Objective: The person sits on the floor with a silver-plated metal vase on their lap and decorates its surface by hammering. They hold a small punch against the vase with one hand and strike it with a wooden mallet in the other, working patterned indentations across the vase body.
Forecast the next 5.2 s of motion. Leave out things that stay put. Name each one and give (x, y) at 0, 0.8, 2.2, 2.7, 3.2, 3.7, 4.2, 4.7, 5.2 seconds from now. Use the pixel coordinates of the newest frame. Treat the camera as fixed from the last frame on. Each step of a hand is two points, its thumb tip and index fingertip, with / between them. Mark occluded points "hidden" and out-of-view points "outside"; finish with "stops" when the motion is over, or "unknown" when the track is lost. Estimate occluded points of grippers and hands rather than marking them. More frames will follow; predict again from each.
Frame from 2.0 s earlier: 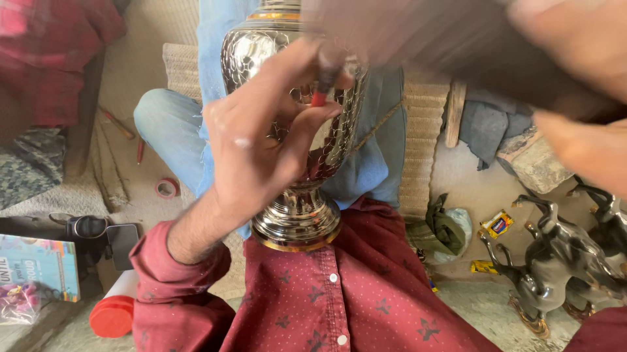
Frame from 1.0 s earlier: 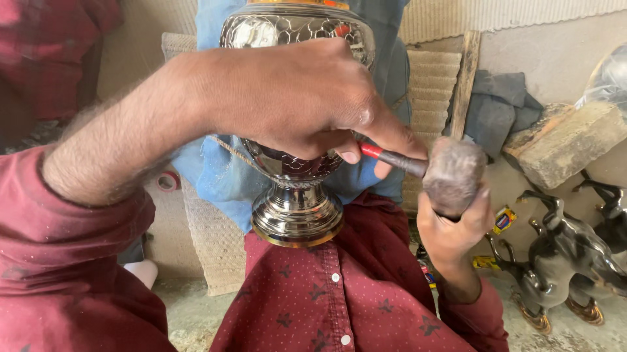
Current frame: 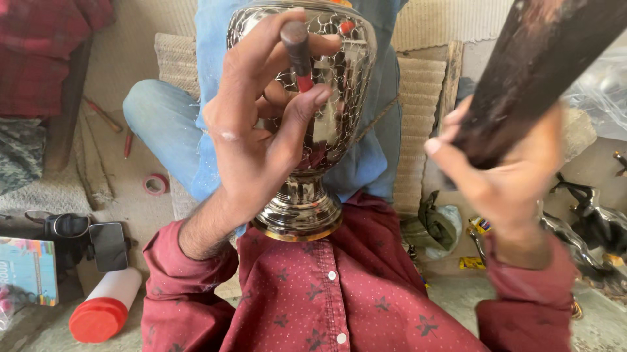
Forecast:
small metal punch with red band: (302, 70) (356, 83) (361, 87) (370, 94) (323, 96) (333, 105) (387, 129) (387, 168) (365, 106)
dark wooden mallet: (524, 73) (548, 67) (512, 126) (562, 89) (502, 52) (537, 56) (546, 153) (541, 219) (528, 129)
left hand: (316, 89)/(283, 22) (346, 105)/(367, 45) (346, 107)/(371, 39) (349, 118)/(385, 62) (323, 105)/(307, 54) (333, 116)/(329, 78) (367, 149)/(415, 105) (357, 172)/(429, 164) (359, 126)/(377, 65)
right hand: (440, 141)/(499, 95) (516, 121)/(542, 46) (466, 161)/(538, 132) (506, 137)/(541, 105) (534, 111)/(538, 93) (532, 113)/(542, 85) (482, 180)/(519, 145) (464, 187)/(522, 187) (495, 166)/(566, 135)

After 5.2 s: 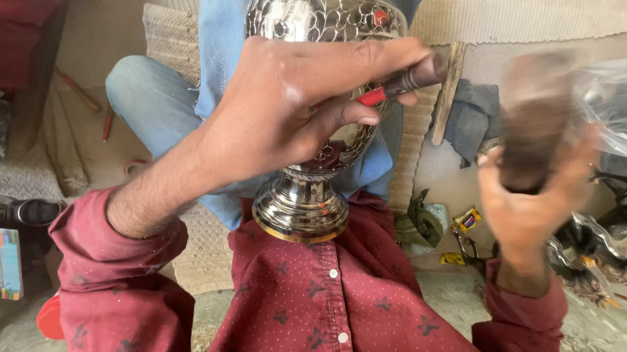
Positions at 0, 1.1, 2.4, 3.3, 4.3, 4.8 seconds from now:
small metal punch with red band: (390, 90) (307, 97) (390, 184) (368, 112) (318, 101) (377, 131)
dark wooden mallet: (534, 127) (472, 41) (545, 245) (565, 109) (616, 18) (537, 104)
left hand: (374, 113)/(418, 36) (326, 100)/(291, 59) (363, 181)/(444, 198) (355, 127)/(381, 82) (329, 117)/(300, 73) (366, 147)/(392, 103)
right hand: (492, 163)/(575, 137) (558, 108)/(584, 74) (457, 186)/(504, 191) (532, 146)/(547, 145) (611, 109)/outside (533, 171)/(570, 131)

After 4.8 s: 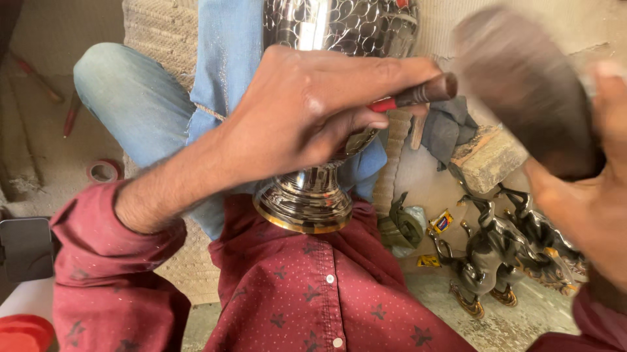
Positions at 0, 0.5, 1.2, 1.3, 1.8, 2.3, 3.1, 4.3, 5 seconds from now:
small metal punch with red band: (403, 100) (407, 146) (404, 83) (388, 74) (395, 87) (339, 59) (329, 59) (405, 128) (424, 145)
dark wooden mallet: (529, 93) (546, 178) (522, 171) (509, 132) (618, 72) (572, 22) (526, 6) (585, 162) (508, 234)
left hand: (383, 122)/(428, 64) (378, 159)/(447, 137) (383, 112)/(443, 54) (371, 105)/(401, 26) (376, 110)/(415, 45) (344, 74)/(334, 4) (348, 74)/(316, 20) (381, 142)/(434, 110) (393, 150)/(462, 151)
right hand: (524, 158)/(562, 116) (475, 175)/(541, 162) (476, 166)/(553, 164) (507, 158)/(580, 140) (544, 130)/(566, 129) (598, 92)/(601, 88) (559, 56)/(570, 55) (513, 152)/(555, 145) (432, 178)/(453, 183)

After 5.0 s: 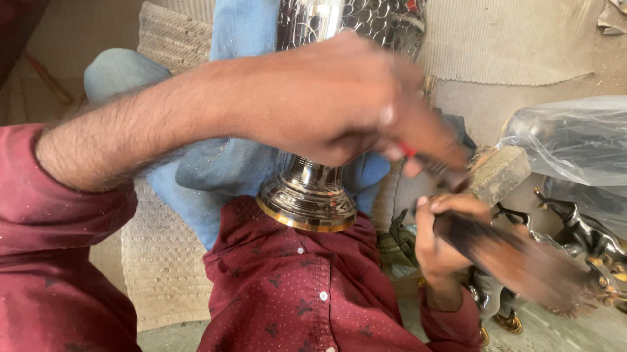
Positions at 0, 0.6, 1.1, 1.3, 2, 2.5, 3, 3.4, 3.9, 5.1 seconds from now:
small metal punch with red band: (421, 159) (400, 171) (393, 175) (397, 172) (402, 166) (301, 98) (324, 107) (343, 114) (385, 149) (410, 179)
dark wooden mallet: (505, 254) (509, 230) (498, 250) (524, 259) (462, 175) (459, 82) (452, 107) (464, 111) (544, 176) (520, 259)
left hand: (392, 164)/(457, 165) (379, 176)/(444, 183) (371, 176)/(433, 189) (379, 180)/(438, 182) (377, 152)/(438, 148) (326, 115)/(282, 78) (320, 127)/(296, 99) (348, 122)/(354, 73) (362, 159)/(415, 134) (380, 183)/(449, 189)
right hand: (429, 198)/(449, 203) (417, 213)/(500, 217) (437, 198)/(457, 201) (460, 209)/(501, 219) (440, 189)/(497, 184) (528, 150)/(567, 99) (535, 130)/(506, 87) (551, 177)/(554, 104) (477, 198)/(539, 182) (450, 207)/(492, 221)

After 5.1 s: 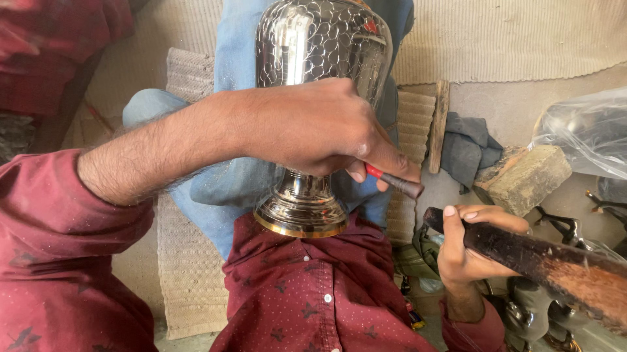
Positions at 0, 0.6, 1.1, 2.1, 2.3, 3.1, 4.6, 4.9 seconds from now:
small metal punch with red band: (387, 178) (387, 179) (390, 167) (286, 128) (302, 129) (382, 132) (434, 150) (411, 134)
dark wooden mallet: (534, 259) (478, 210) (547, 201) (423, 113) (334, 88) (501, 129) (544, 175) (563, 177)
left hand: (361, 184)/(424, 185) (343, 172)/(418, 178) (325, 161)/(411, 149) (310, 142)/(262, 115) (298, 159)/(225, 125) (360, 143)/(394, 106) (376, 152)/(456, 131) (387, 143)/(433, 113)
right hand: (456, 208)/(501, 220) (443, 198)/(479, 197) (456, 186)/(483, 188) (520, 153)/(503, 102) (520, 131)/(496, 55) (525, 186)/(585, 132) (465, 180)/(505, 165) (495, 169)/(524, 166)

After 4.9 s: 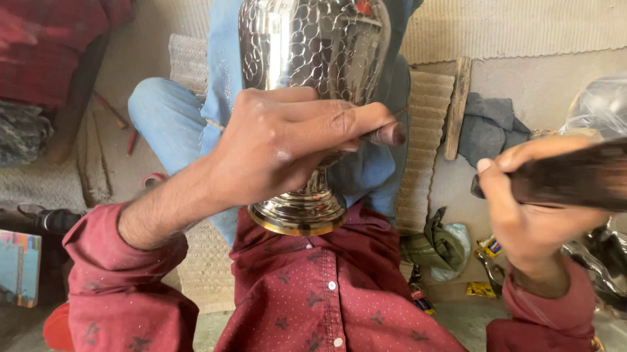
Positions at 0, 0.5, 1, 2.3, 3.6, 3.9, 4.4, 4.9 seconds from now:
small metal punch with red band: (372, 136) hidden hidden (405, 143) (404, 144) (396, 159) (392, 120) (337, 113)
dark wooden mallet: (568, 178) (424, 105) (376, 124) (558, 141) (566, 228) (551, 248) (493, 131) (443, 80)
left hand: (350, 144)/(392, 114) (313, 131)/(322, 114) (303, 156)/(262, 126) (370, 155)/(415, 127) (377, 158)/(446, 142) (368, 170)/(441, 165) (361, 136)/(412, 98) (332, 123)/(342, 90)
right hand: (491, 166)/(523, 164) (517, 157)/(501, 75) (550, 155)/(514, 43) (513, 178)/(602, 119) (461, 185)/(500, 192) (456, 186)/(521, 194) (464, 162)/(487, 134) (507, 127)/(547, 42)

